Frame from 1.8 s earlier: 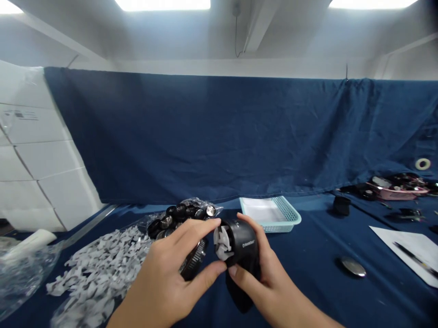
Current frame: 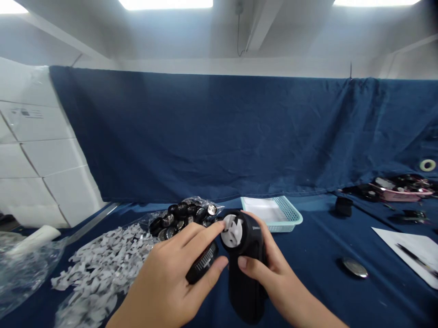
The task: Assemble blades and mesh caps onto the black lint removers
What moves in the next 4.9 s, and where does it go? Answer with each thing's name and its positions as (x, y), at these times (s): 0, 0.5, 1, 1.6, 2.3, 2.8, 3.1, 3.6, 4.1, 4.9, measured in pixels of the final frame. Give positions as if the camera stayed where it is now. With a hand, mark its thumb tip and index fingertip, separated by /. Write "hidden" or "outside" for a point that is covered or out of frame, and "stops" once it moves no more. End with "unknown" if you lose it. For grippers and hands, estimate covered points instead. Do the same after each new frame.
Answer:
black lint remover: (246, 264) (246, 264) (244, 255) (246, 248) (257, 256) (252, 248) (250, 260) (238, 253) (243, 254) (231, 250)
round mesh cap with black rim: (203, 262) (193, 258) (217, 244) (220, 242) (234, 241) (225, 240) (223, 246) (213, 257) (217, 236) (210, 236)
white rotary blade: (232, 231) (231, 232) (228, 242) hidden hidden hidden hidden hidden hidden hidden
left hand: (218, 260)/(227, 226) (217, 280)/(220, 227) (222, 258)/(223, 226) (232, 264)/(224, 219) (230, 260)/(234, 220) (227, 251)/(223, 221) (222, 246)/(224, 233) (211, 224)/(226, 234) (217, 240)/(221, 228) (210, 222)/(221, 243)
right hand: (241, 256)/(242, 214) (240, 257)/(241, 214) (234, 264)/(240, 215) (243, 267)/(250, 221) (243, 264)/(245, 213) (244, 266)/(249, 222) (245, 268)/(254, 258) (233, 277)/(240, 256) (236, 283)/(242, 223) (228, 271)/(226, 255)

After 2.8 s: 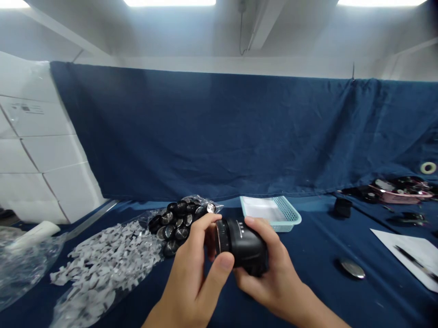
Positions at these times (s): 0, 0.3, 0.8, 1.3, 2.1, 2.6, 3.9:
black lint remover: (249, 247) (246, 258) (235, 252) (239, 252) (228, 248) (255, 266) (238, 242)
round mesh cap with black rim: (222, 238) (220, 244) (209, 255) (214, 234) (207, 234) (230, 230) (217, 230)
left hand: (224, 249)/(220, 219) (218, 244)/(221, 231) (209, 222)/(224, 233) (214, 238)/(219, 227) (207, 220)/(219, 241) (224, 244)/(237, 222) (224, 240)/(217, 203)
right hand: (241, 264)/(246, 221) (241, 266)/(250, 257) (230, 275)/(237, 254) (232, 281)/(239, 222) (225, 269)/(222, 252) (243, 222)/(228, 218) (233, 243)/(236, 213)

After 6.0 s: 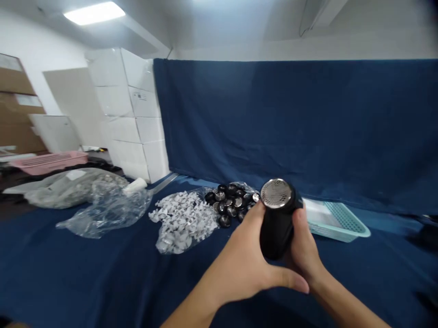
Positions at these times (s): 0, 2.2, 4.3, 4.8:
left hand: (304, 276)/(273, 198) (209, 204)/(207, 200) unknown
right hand: (296, 210)/(280, 191) (291, 267)/(294, 244) (177, 206)/(173, 189) (157, 216)/(154, 207)

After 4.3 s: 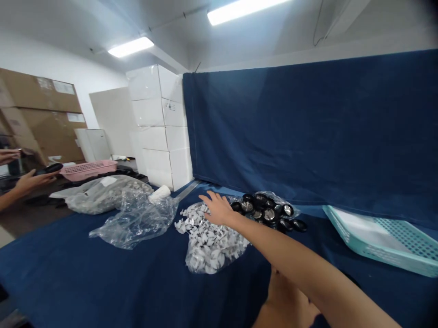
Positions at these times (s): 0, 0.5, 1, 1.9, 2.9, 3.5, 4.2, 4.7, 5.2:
white rotary blade: hidden hidden hidden (366, 262) (369, 264) (372, 267) stops
right hand: (206, 213)/(201, 195) (186, 224)/(183, 214) (182, 218)/(183, 212) (374, 264)/(360, 250) (377, 264)/(362, 249) (380, 265)/(366, 251) (379, 265)/(366, 253) (377, 266)/(368, 252) (376, 271)/(365, 254)

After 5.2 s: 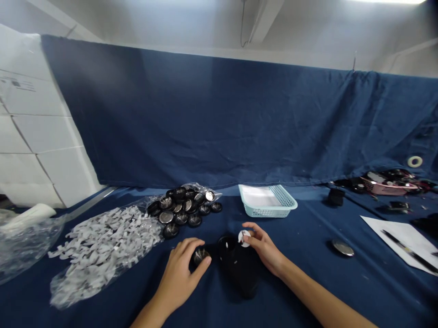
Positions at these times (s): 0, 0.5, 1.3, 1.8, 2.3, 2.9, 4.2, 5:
left hand: (206, 257)/(206, 245) (245, 239)/(245, 229) (242, 236)/(243, 236) (238, 234)/(242, 232) (238, 237)/(238, 229) (239, 240)/(238, 229) (240, 239)/(241, 237) (240, 239)/(241, 235)
right hand: (245, 237)/(244, 226) (247, 234)/(245, 226) (243, 241)/(243, 234) stops

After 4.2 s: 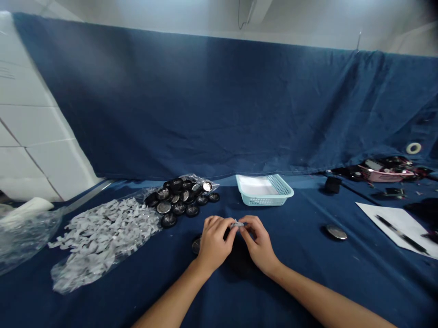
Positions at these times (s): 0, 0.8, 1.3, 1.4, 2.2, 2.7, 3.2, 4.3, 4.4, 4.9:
white rotary blade: (237, 224) (238, 224) (238, 224) (238, 225) (237, 224) (237, 224) (230, 214) (221, 227) stops
left hand: (235, 227)/(236, 225) (235, 227)/(236, 223) (234, 229)/(237, 223) (236, 230)/(238, 223) (236, 229)/(237, 223) (234, 227)/(233, 218) (228, 219)/(227, 217) (220, 222)/(220, 221) stops
right hand: (243, 228)/(239, 225) (243, 227)/(240, 224) (244, 226)/(242, 225) (245, 226)/(242, 225) (243, 227)/(241, 225) (243, 228)/(241, 225) (242, 230)/(243, 212) (232, 239)/(228, 234) stops

